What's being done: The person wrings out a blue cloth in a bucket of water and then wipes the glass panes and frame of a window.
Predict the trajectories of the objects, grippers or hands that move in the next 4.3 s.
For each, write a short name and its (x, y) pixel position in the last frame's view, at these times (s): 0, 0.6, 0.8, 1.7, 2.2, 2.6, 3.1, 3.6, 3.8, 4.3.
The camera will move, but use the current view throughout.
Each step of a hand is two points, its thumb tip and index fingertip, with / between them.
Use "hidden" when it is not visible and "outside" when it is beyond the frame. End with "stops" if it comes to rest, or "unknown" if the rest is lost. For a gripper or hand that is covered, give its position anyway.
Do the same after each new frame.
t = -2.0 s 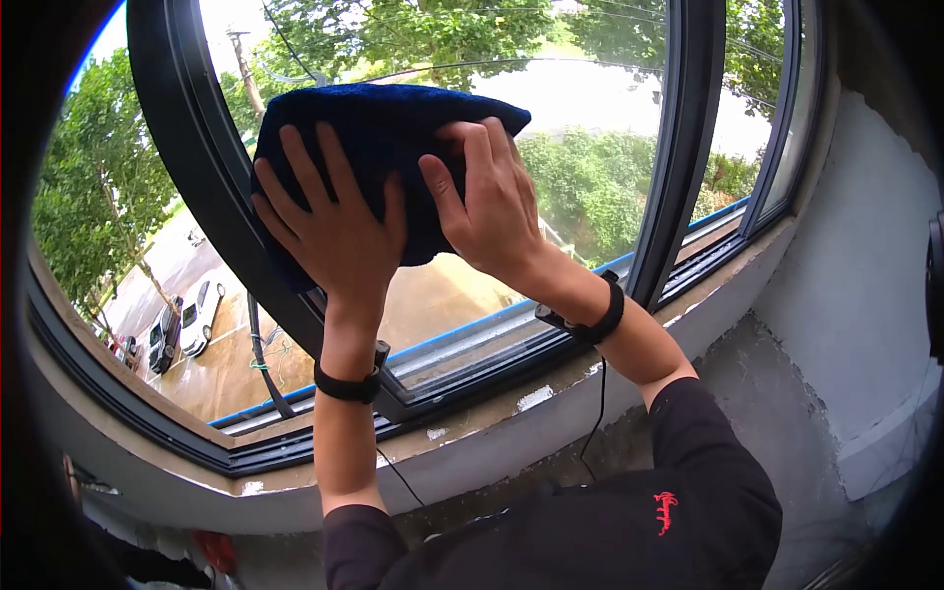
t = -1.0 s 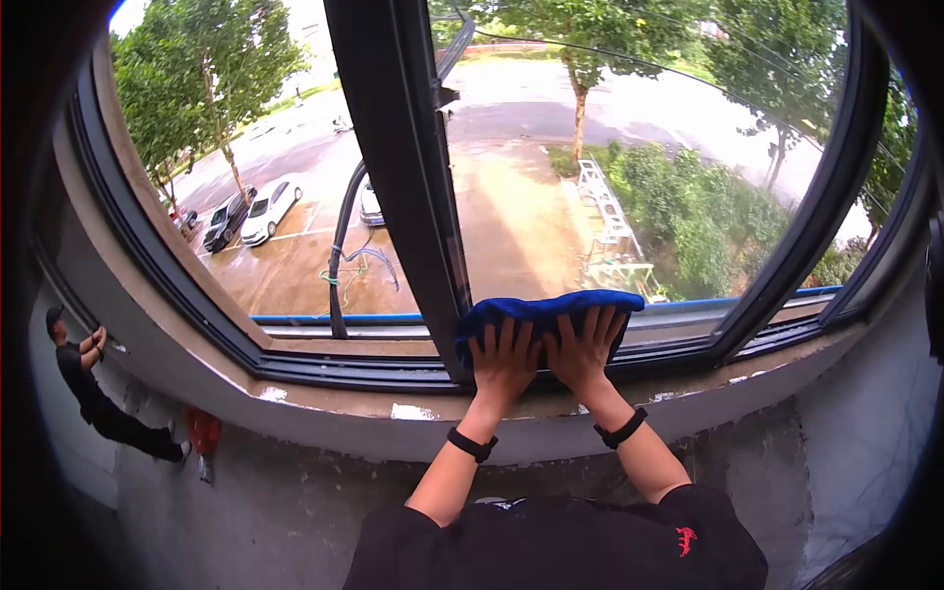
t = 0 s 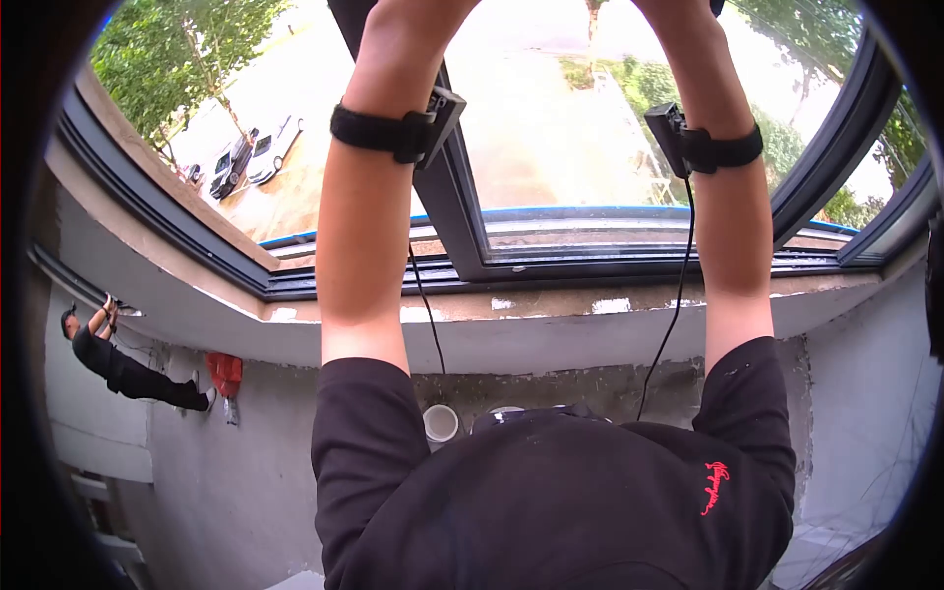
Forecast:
blue cloth: (557, 152) (556, 185) (554, 227) (588, 28) (576, 219) (623, 185) (736, 83) (657, 197) (655, 229) (726, 216)

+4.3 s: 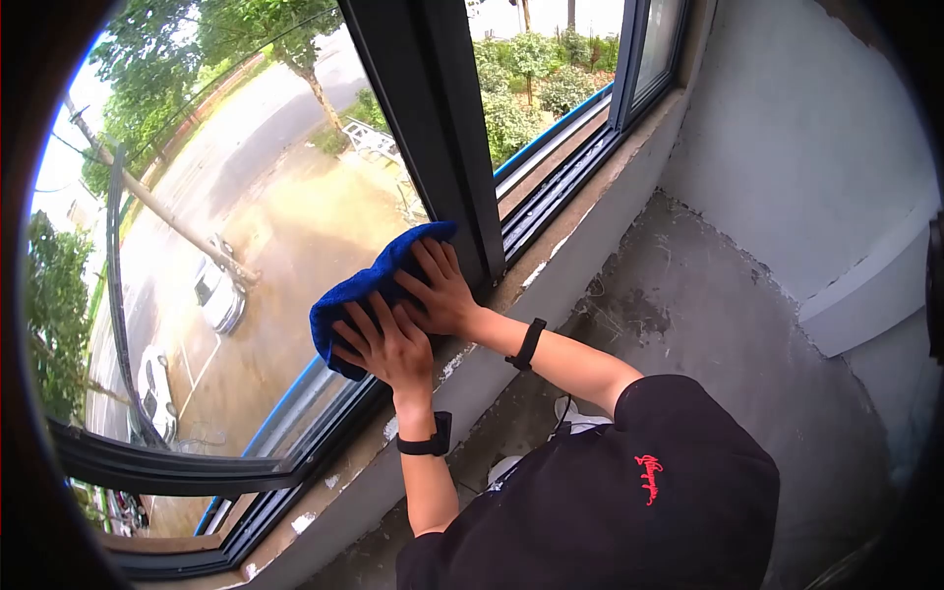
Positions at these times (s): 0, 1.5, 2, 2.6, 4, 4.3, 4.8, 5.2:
blue cloth: (383, 298) hidden hidden (403, 324) (205, 290) (277, 300) (343, 342) (113, 299)

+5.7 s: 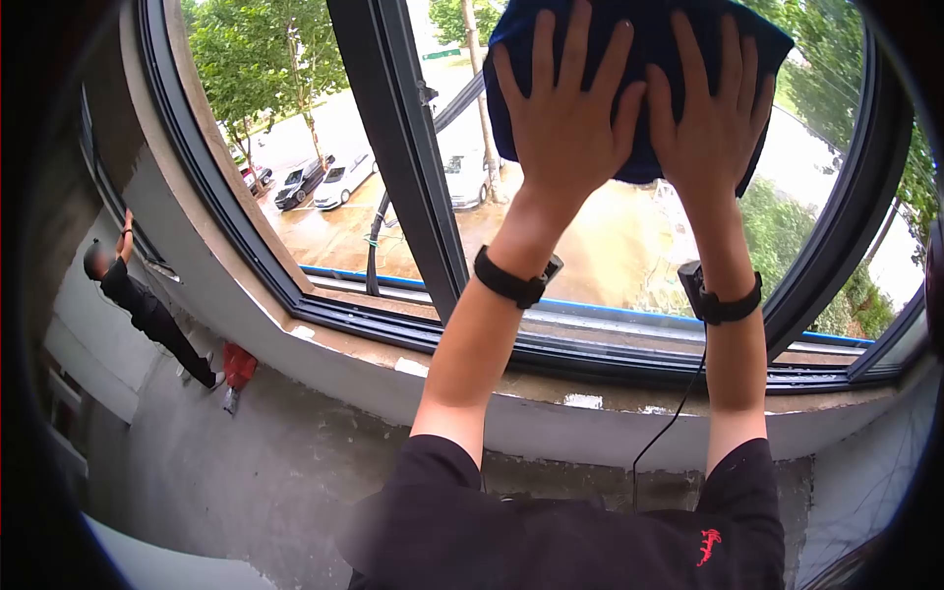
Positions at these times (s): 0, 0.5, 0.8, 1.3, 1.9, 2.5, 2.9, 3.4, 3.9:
blue cloth: (637, 81) (595, 303) (579, 338) (520, 166) (485, 150) (517, 307) (482, 93) (496, 182) (521, 318)
left hand: (634, 85)/(625, 33) (587, 315)/(580, 291) (577, 353)/(566, 330) (541, 184)/(536, 141) (509, 161)/(494, 119) (522, 321)/(519, 304) (497, 96)/(478, 54) (502, 192)/(491, 157) (518, 330)/(514, 318)
right hand: (657, 71)/(667, 19) (600, 309)/(611, 283) (580, 351)/(588, 326) (550, 186)/(565, 136) (500, 154)/(507, 108) (533, 329)/(542, 309) (507, 99)/(494, 53) (513, 197)/(518, 159) (529, 335)/(531, 316)

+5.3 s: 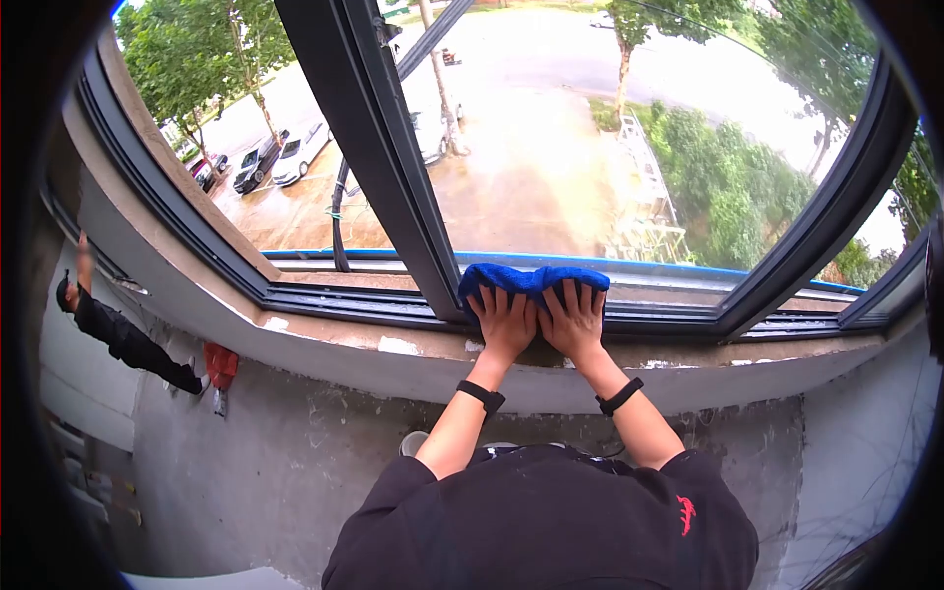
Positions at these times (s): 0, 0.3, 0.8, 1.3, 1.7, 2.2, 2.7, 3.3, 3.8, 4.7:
blue cloth: (534, 295) (535, 263) (532, 70) (518, 231) (533, 249) (541, 37) (568, 194) (549, 278) (445, 31) (460, 157)
left hand: (528, 302)/(522, 286) (527, 273)/(518, 250) outside (512, 243)/(498, 214) (524, 261)/(513, 235) outside (556, 214)/(535, 173) (541, 290)/(535, 267) (434, 44)/outside (454, 170)/(422, 133)
right hand: (541, 305)/(541, 282) (547, 273)/(546, 246) outside (520, 244)/(527, 214) (548, 266)/(551, 238) outside (566, 213)/(580, 170) (548, 289)/(561, 260) (431, 41)/outside (452, 172)/(462, 125)

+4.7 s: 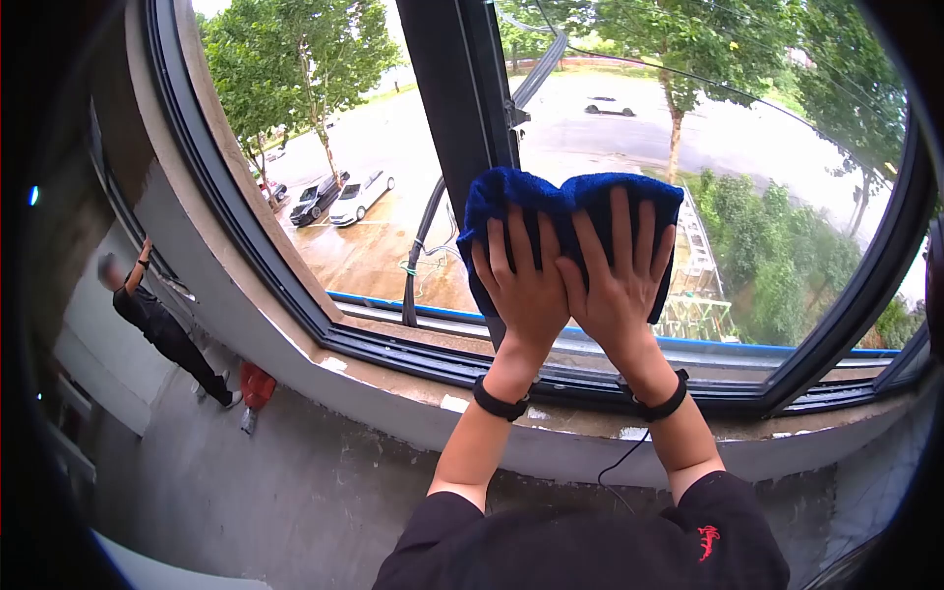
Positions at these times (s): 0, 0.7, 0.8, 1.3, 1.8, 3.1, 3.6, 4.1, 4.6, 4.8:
blue cloth: (569, 243) (554, 261) (550, 228) (542, 251) (555, 352) (637, 401) (728, 408) (745, 400) (780, 376) (792, 363)
left hand: (561, 254)/(536, 216) (549, 271)/(529, 237) (551, 231)/(525, 187) (545, 196)/(514, 145) (545, 362)/(537, 347) (637, 420)/(641, 400) (734, 427)/(737, 404) (752, 425)/(753, 399) (799, 415)/(792, 376) (815, 413)/(809, 364)
right hand: (562, 257)/(574, 214) (545, 277)/(560, 239) (543, 236)/(561, 195) (546, 206)/(568, 151) (550, 365)/(554, 347) (646, 417)/(658, 399) (735, 421)/(751, 403) (750, 427)/(763, 398) (789, 425)/(784, 388) (803, 419)/(794, 378)

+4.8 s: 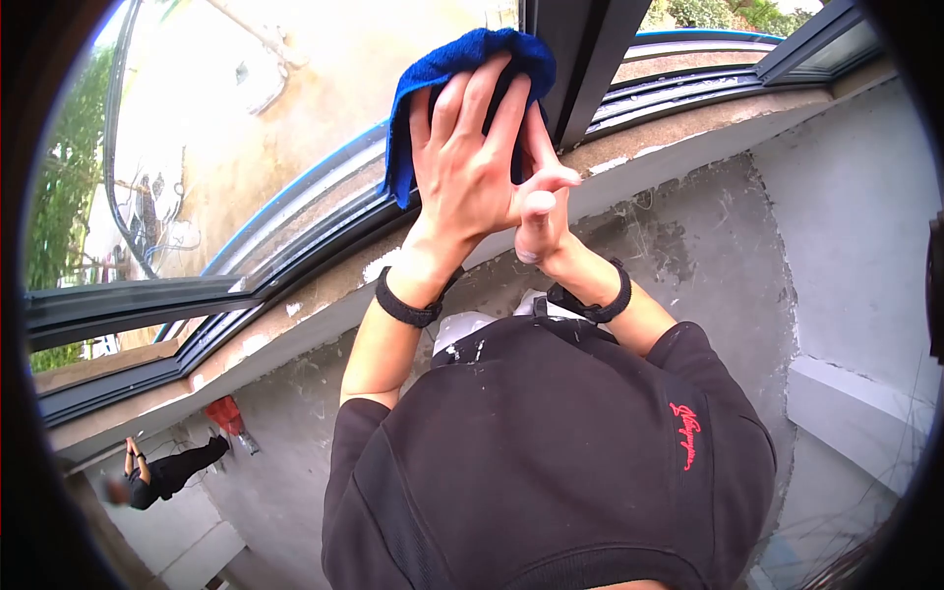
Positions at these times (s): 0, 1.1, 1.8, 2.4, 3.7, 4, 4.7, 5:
blue cloth: (465, 103) (494, 115) (500, 125) outside (425, 96) (220, 184) (222, 254) (226, 226)
left hand: (580, 174)/(523, 82) (576, 174)/(534, 112) (561, 177)/(524, 117) outside (498, 154)/(432, 92) (218, 208)/(166, 180) (225, 266)/(201, 258) (221, 238)/(196, 231)
right hand: (532, 207)/(528, 107) (522, 204)/(531, 120) (497, 219)/(533, 126) (468, 65)/outside (418, 203)/(463, 80) (267, 204)/(249, 106) (230, 264)/(209, 250) (247, 229)/(216, 211)

